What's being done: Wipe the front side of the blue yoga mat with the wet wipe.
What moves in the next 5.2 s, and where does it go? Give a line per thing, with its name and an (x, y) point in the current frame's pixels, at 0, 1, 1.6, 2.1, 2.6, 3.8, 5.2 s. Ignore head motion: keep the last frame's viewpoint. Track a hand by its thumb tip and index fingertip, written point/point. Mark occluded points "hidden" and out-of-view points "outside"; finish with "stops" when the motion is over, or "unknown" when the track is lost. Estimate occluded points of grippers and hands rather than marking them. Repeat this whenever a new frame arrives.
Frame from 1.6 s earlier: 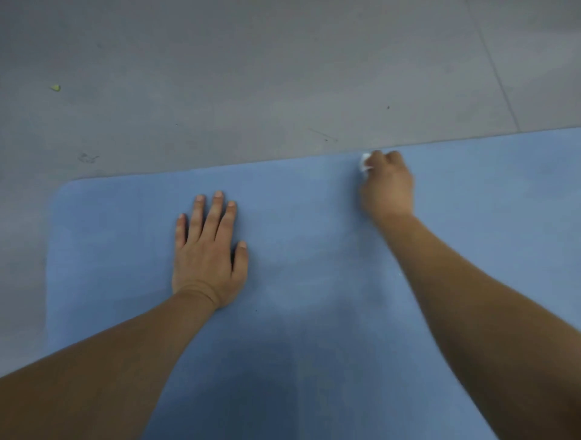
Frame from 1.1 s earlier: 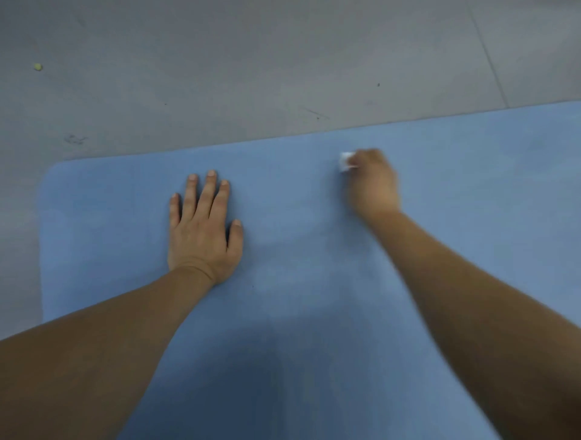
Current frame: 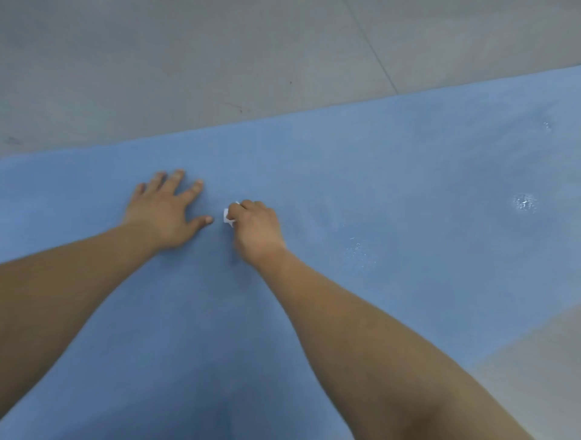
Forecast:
white wet wipe: (230, 215) (368, 223) (406, 246) (355, 269) (280, 329) (298, 402) (441, 362)
left hand: (211, 214)/(199, 179) (248, 265)/(254, 218) (250, 275)/(267, 243) (263, 310)/(275, 254) (264, 326)/(281, 277) (320, 343)/(335, 305) (345, 372)/(355, 326)
right hand: (240, 226)/(232, 219) (377, 231)/(374, 230) (415, 256)/(410, 254) (360, 278)/(354, 273) (289, 341)/(285, 337) (307, 414)/(300, 412) (454, 384)/(443, 372)

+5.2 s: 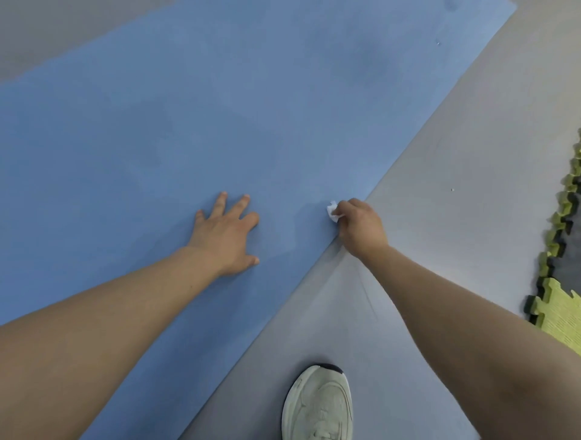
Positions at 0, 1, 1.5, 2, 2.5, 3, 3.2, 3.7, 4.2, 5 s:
white wet wipe: (334, 211) (220, 78) (157, 42) (176, 11) (181, 56) (182, 51) (184, 69) (127, 41) (142, 31) (109, 45)
left hand: (258, 258)/(254, 220) (182, 17)/(190, 25) (134, 21)/(118, 19) outside/(111, 6) (167, 55)/(160, 56) (144, 66)/(134, 69) (111, 103)/(60, 85) (105, 102)/(37, 90) (97, 104)/(43, 93) (100, 105)/(55, 96)
right hand: (348, 222)/(339, 218) (217, 57)/(225, 66) (157, 28)/(160, 45) outside/(160, 9) (172, 37)/(166, 49) (176, 40)/(186, 53) (185, 57)/(190, 65) (134, 41)/(127, 44) (161, 32)/(152, 35) (126, 50)/(118, 52)

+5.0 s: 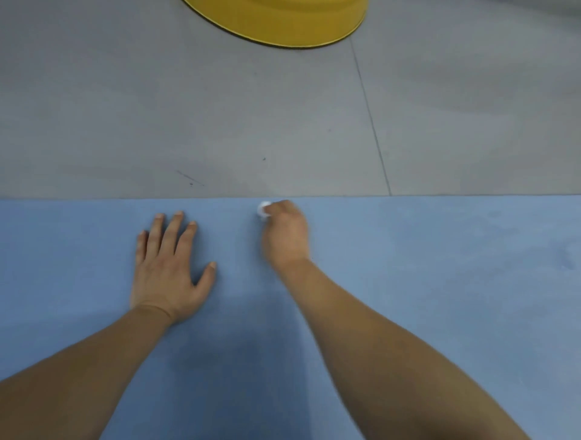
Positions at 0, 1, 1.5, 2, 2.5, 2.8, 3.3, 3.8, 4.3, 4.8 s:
white wet wipe: (265, 210) (358, 226) (379, 247) (329, 269) (357, 272) (333, 275) (355, 280) (228, 338) (250, 353) (375, 336)
left hand: (211, 263)/(188, 226) (206, 263)/(191, 224) (207, 263)/(201, 226) (210, 267)/(207, 229) (221, 273)/(212, 232) (228, 307)/(225, 253) (203, 358)/(219, 258) (207, 354)/(220, 291) (229, 396)/(221, 297) (228, 394)/(249, 327)
right hand: (275, 222)/(268, 218) (362, 245)/(354, 237) (391, 261)/(381, 252) (341, 283)/(338, 281) (363, 278)/(361, 270) (343, 289)/(340, 282) (367, 292)/(365, 288) (245, 348)/(238, 338) (263, 367)/(257, 357) (384, 354)/(380, 345)

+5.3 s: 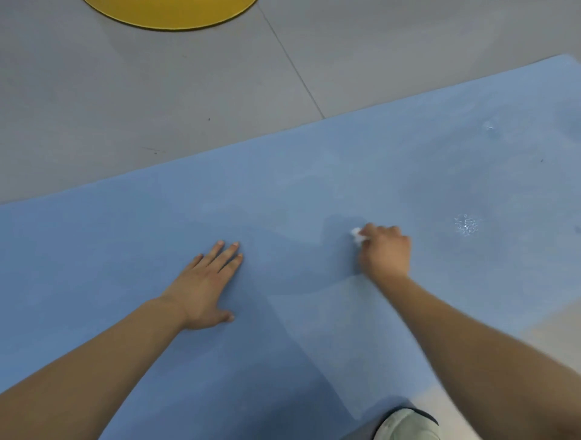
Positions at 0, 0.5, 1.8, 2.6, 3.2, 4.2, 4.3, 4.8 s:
white wet wipe: (358, 236) (273, 290) (301, 335) (390, 323) (423, 344) (384, 376) (408, 360) (401, 374)
left hand: (236, 314)/(241, 250) (257, 321)/(254, 256) (267, 343)/(291, 292) (310, 331)/(312, 290) (326, 318)/(335, 285) (385, 306)/(382, 256) (380, 307)/(383, 242) (386, 277)/(385, 238)
right hand: (370, 245)/(368, 243) (282, 301)/(278, 295) (314, 346)/(308, 339) (403, 342)/(390, 328) (440, 363)/(422, 348) (395, 396)/(385, 382) (423, 381)/(411, 368) (414, 391)/(401, 379)

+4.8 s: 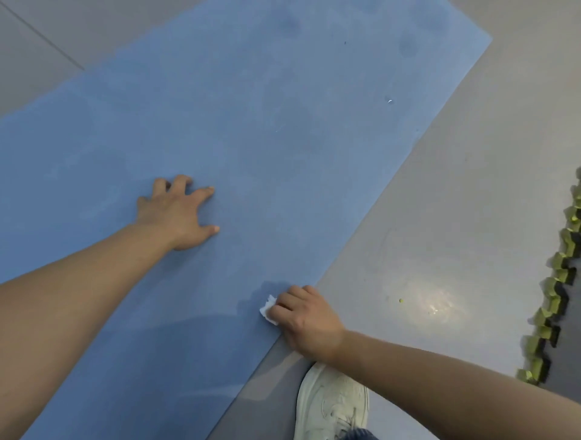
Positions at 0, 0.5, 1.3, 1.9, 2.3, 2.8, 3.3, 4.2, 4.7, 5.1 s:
white wet wipe: (269, 309) (275, 242) (220, 277) (187, 256) (230, 178) (240, 138) (218, 132) (110, 169) (106, 143) (141, 81)
left hand: (223, 226)/(211, 185) (220, 226)/(206, 173) (190, 200)/(176, 167) (171, 192)/(134, 147) (143, 174)/(131, 148) (128, 167)/(117, 146) (115, 160)/(90, 134) (94, 167)/(79, 141) (97, 169)/(83, 143) (98, 170)/(85, 146)
right hand: (284, 318)/(270, 313) (287, 254)/(277, 248) (234, 279)/(228, 277) (206, 255)/(197, 257) (240, 186)/(234, 182) (251, 146)/(246, 143) (229, 138)/(223, 138) (119, 174)/(118, 177) (123, 149)/(112, 145) (149, 87)/(147, 87)

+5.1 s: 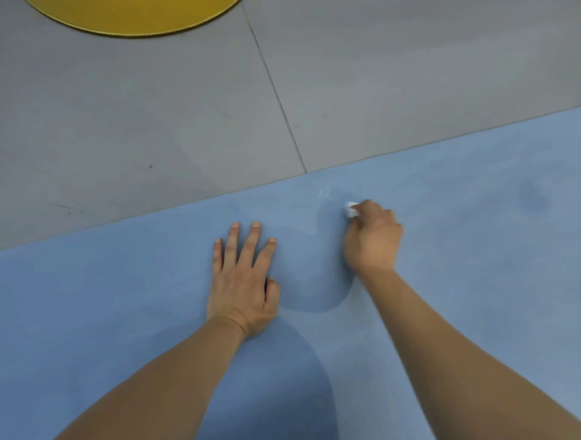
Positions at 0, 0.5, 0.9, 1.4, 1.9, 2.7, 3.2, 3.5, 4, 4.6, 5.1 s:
white wet wipe: (352, 210) (368, 175) (297, 185) (265, 198) (276, 197) (393, 174) (342, 209) (362, 216) (402, 259) (416, 310) (323, 373)
left hand: (268, 280)/(268, 242) (268, 279)/(268, 244) (267, 281)/(266, 248) (267, 279)/(266, 247) (268, 279)/(266, 247) (279, 278)/(276, 242) (290, 297)/(288, 245) (295, 299)/(296, 247) (308, 307)/(300, 242) (305, 346)/(321, 299) (281, 386)/(287, 355)
right hand: (357, 220)/(354, 215) (379, 185)/(374, 181) (312, 196)/(304, 190) (283, 206)/(275, 200) (289, 208)/(282, 204) (402, 183)/(399, 181) (360, 217)/(350, 212) (369, 226)/(364, 221) (413, 266)/(405, 258) (430, 321)/(417, 309) (333, 393)/(326, 379)

